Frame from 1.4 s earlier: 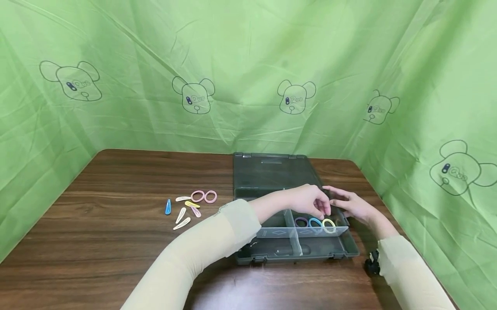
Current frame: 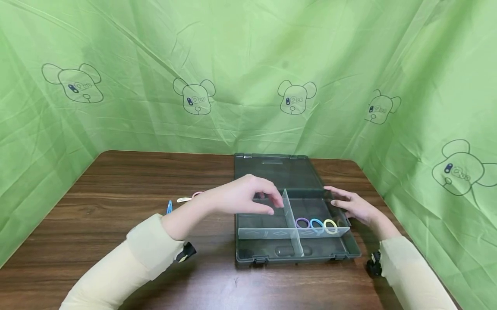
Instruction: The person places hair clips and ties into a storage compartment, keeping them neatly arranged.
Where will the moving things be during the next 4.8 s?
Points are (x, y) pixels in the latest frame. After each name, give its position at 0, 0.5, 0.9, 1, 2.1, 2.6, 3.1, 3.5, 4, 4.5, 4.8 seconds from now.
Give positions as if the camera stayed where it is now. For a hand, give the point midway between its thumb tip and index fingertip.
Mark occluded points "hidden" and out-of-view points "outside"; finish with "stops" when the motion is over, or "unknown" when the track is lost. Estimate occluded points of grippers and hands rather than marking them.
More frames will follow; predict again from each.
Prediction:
pink hair tie: (212, 198) (212, 198) (212, 198) (212, 198) (212, 198) (211, 198) (208, 200) (208, 199) (212, 197) (221, 192) (231, 190)
left hand: (277, 212) (243, 200) (225, 193) (220, 190) (210, 192) (209, 194) (209, 196) (209, 196) (212, 193) (220, 188) (230, 185)

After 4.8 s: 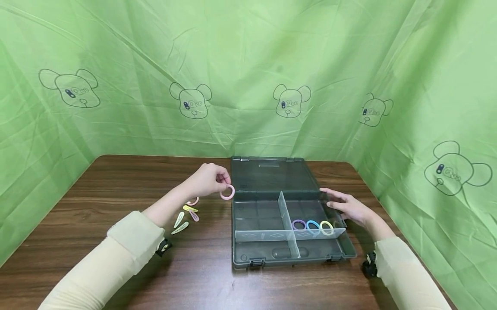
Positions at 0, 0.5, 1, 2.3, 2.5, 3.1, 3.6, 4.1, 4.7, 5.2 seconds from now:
pink hair tie: (227, 192) (246, 188) (269, 193) (297, 204) (296, 207) stops
left hand: (226, 187) (245, 183) (268, 187) (301, 200) (301, 203) (298, 208) (298, 206) (295, 204) (281, 204) (257, 203)

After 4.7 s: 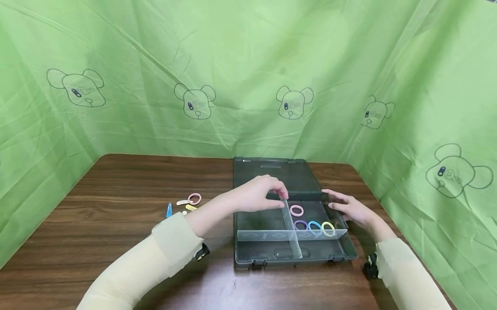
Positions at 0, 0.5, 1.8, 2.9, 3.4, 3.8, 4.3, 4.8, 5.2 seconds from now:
pale pink hair tie: (194, 198) (194, 198) (194, 198) (194, 198) (192, 199) (193, 198) (197, 194) (208, 189) (223, 185)
left hand: (284, 204) (261, 202) (197, 186) (193, 196) (192, 198) (193, 197) (197, 193) (208, 186) (222, 181)

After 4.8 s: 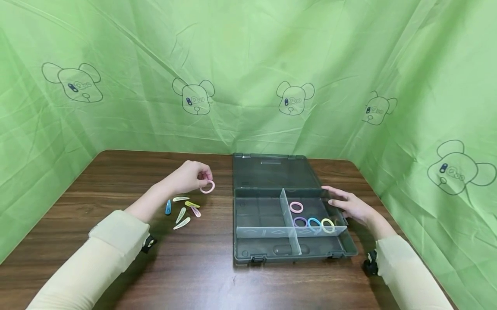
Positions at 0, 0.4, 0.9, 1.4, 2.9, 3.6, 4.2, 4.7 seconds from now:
pale pink hair tie: (207, 186) (222, 182) (243, 181) (262, 181) (310, 197) (314, 206) stops
left hand: (207, 183) (221, 178) (242, 176) (261, 176) (310, 191) (315, 199) (317, 204) (317, 204)

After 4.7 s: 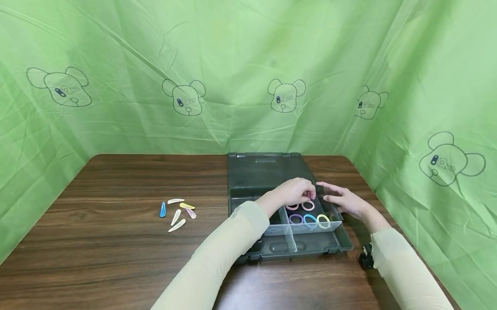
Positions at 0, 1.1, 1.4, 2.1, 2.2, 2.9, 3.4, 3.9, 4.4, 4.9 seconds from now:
left hand: (311, 201) (293, 195) (283, 196) (237, 191) (228, 190) (179, 189) (167, 196) (161, 211) (160, 214) (157, 215)

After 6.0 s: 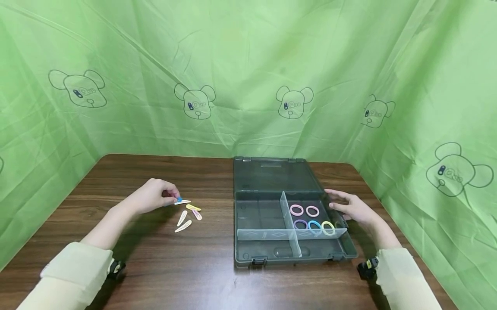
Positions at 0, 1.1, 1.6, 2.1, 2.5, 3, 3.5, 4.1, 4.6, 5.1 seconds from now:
blue hair clip: (179, 199) (207, 186) (231, 187) (248, 193) (253, 201) (254, 211) (252, 222) (250, 226) stops
left hand: (174, 202) (204, 190) (228, 190) (246, 195) (253, 202) (256, 212) (255, 222) (252, 228) stops

